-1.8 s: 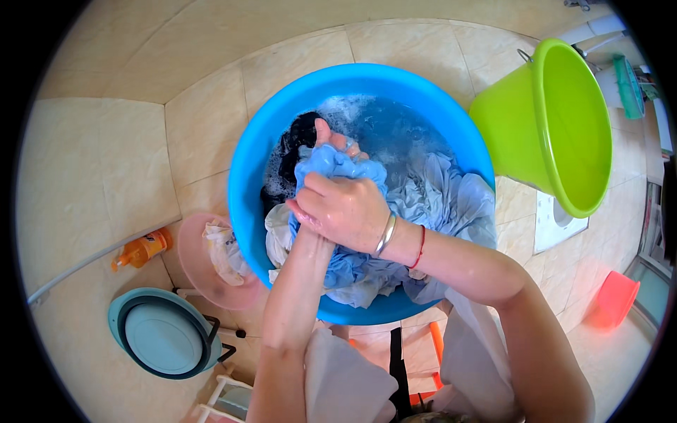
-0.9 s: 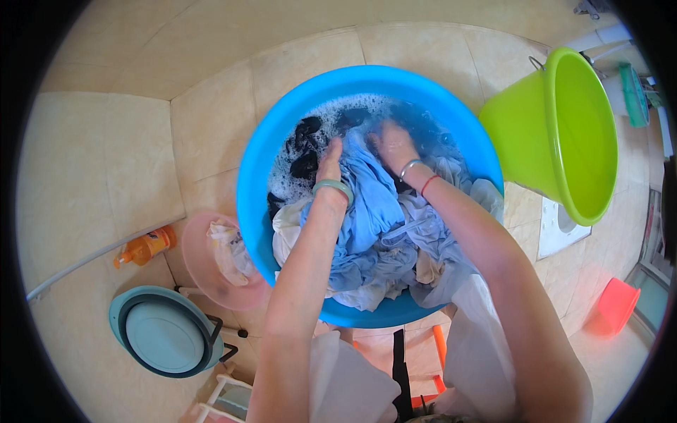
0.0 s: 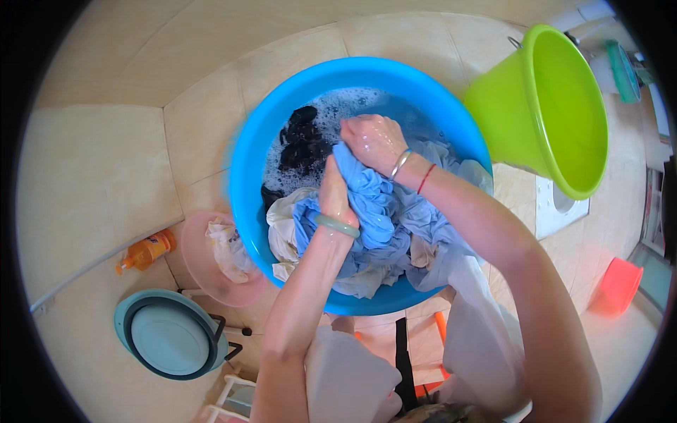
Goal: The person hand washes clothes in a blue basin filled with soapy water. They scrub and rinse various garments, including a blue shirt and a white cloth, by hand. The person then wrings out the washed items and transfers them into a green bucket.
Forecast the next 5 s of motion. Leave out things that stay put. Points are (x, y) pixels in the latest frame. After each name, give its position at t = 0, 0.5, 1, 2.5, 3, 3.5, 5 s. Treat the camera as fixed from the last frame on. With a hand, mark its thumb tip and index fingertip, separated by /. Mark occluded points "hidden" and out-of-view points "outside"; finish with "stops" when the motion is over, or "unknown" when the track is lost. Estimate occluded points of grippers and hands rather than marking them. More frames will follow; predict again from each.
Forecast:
light blue shirt: (365, 196) (359, 189) (355, 175) (373, 165) (362, 167) (361, 168) (368, 160)
left hand: (331, 145)/(348, 140) (322, 133)/(323, 128) (305, 131)/(334, 139) (323, 174)/(321, 145) (345, 138)/(342, 123) (315, 125)/(343, 130) (312, 131)/(338, 134)
right hand: (340, 130)/(350, 135) (360, 132)/(366, 127) (295, 222)/(308, 212) (421, 128)/(418, 102) (380, 131)/(378, 121) (302, 230)/(310, 220) (292, 205)/(311, 205)

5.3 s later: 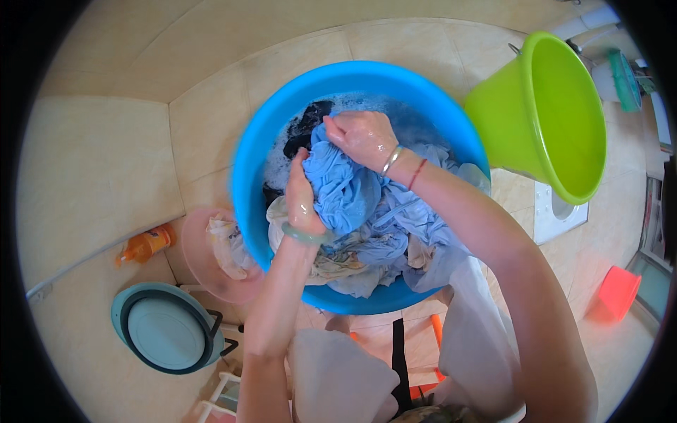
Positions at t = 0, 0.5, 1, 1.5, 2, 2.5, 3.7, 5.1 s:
light blue shirt: (343, 185) (324, 185) (338, 154) (292, 227) (333, 206) (365, 190) (362, 174) (361, 173)
left hand: (298, 147)/(321, 147) (253, 197)/(246, 193) (320, 195)/(321, 189) (248, 307)/(218, 237) (282, 224)/(285, 198) (282, 235)/(288, 198) (325, 145)/(323, 128) (325, 139)/(328, 127)
right hand: (321, 129)/(339, 137) (374, 151)/(380, 152) (389, 120)/(376, 98) (394, 148)/(383, 127) (417, 203)/(405, 161) (465, 164)/(462, 125) (333, 235)/(324, 223) (328, 235)/(336, 220)

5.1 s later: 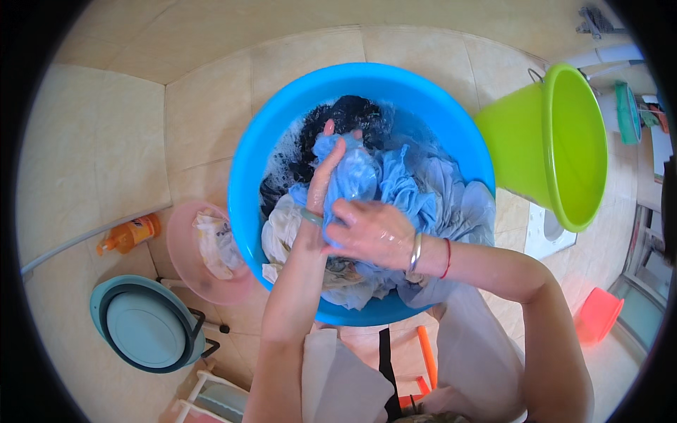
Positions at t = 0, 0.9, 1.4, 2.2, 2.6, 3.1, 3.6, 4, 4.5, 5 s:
light blue shirt: (372, 182) (368, 199) (372, 178) (383, 231) (384, 222) (373, 189) (381, 197) (359, 207) (347, 256) (385, 197)
left hand: (337, 142)/(339, 128) (323, 148)/(320, 135) (316, 138)/(340, 132) (332, 167)/(352, 157) (332, 168)/(347, 169) (359, 237)/(343, 182) (339, 244)/(341, 199) (279, 217)/(294, 190) (322, 319)/(325, 283) (326, 242)/(322, 179)
right hand: (332, 244)/(342, 229) (373, 147)/(379, 133) (338, 226)/(344, 210) (340, 155)/(347, 154) (350, 148)/(358, 152) (417, 231)/(406, 201) (421, 221)/(429, 166) (422, 218)/(436, 189) (412, 276)/(400, 228) (449, 166)/(448, 114)

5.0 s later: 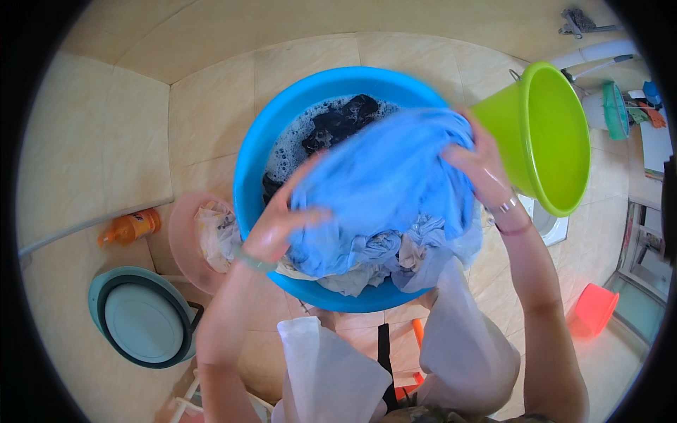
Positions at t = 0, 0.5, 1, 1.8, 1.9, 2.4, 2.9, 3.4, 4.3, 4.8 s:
light blue shirt: (381, 180) (355, 184) (357, 187) (372, 184) (384, 176) (352, 187) (373, 177) (364, 194) (355, 191) (364, 176)
left hand: (328, 220)/(324, 166) (345, 161)/(328, 131) (336, 138)/(349, 128) (328, 156)/(334, 168) (331, 153)/(339, 166) (344, 150)/(331, 136) (332, 136)/(345, 128) (341, 155)/(360, 150) (336, 146)/(331, 141) (343, 138)/(351, 138)
right hand: (438, 153)/(437, 109) (380, 152)/(373, 139) (321, 246)/(323, 229) (328, 198)/(335, 192) (332, 182)/(339, 180) (369, 153)/(372, 143) (333, 226)/(336, 215) (348, 141)/(355, 144) (364, 159)/(369, 149) (334, 225)/(340, 215)

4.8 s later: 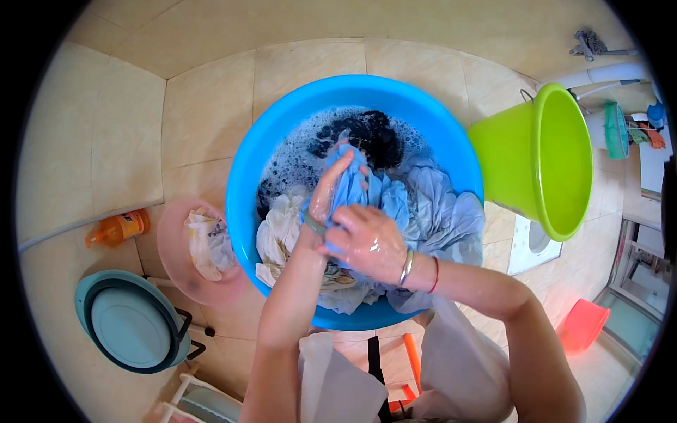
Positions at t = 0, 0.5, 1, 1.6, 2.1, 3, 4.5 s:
light blue shirt: (365, 192) (370, 205) (357, 219) (354, 205) (371, 203) (373, 214) (354, 194)
left hand: (345, 151)/(352, 151) (354, 176)/(364, 177) (351, 174)/(364, 176) (358, 166)/(376, 172) (342, 159)/(335, 151) (356, 174)/(367, 184) (344, 151)/(353, 143)
right hand: (332, 243)/(339, 233) (364, 150)/(372, 157) (351, 168)/(359, 172) (383, 140)/(390, 144) (384, 167)/(376, 156) (362, 146)/(371, 153) (320, 255)/(326, 250)

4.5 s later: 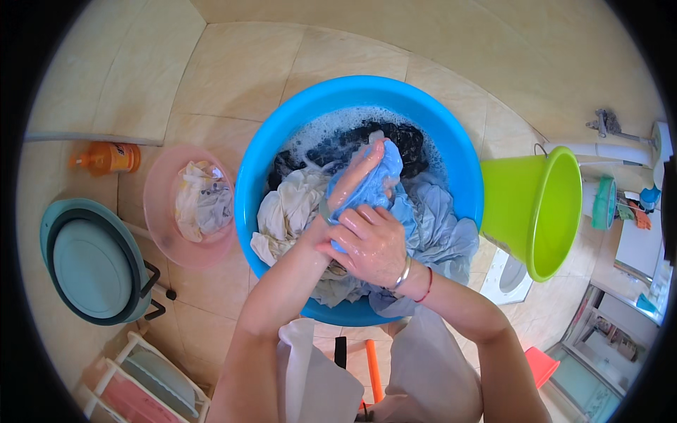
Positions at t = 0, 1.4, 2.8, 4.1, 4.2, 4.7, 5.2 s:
light blue shirt: (378, 190) (382, 184) (386, 178) (379, 170) (356, 172) stops
left hand: (378, 148)/(385, 144) (371, 175)/(370, 156) (365, 142)/(375, 141) (359, 151)/(368, 180) (371, 161)/(384, 176) (372, 177)/(385, 175) (371, 181)/(385, 184)
right hand: (330, 240)/(340, 236) (418, 203)/(423, 197) (431, 178)/(426, 173) (353, 199)/(358, 200) (376, 152)/(382, 167) (384, 150)/(390, 162) (381, 153)/(389, 170)

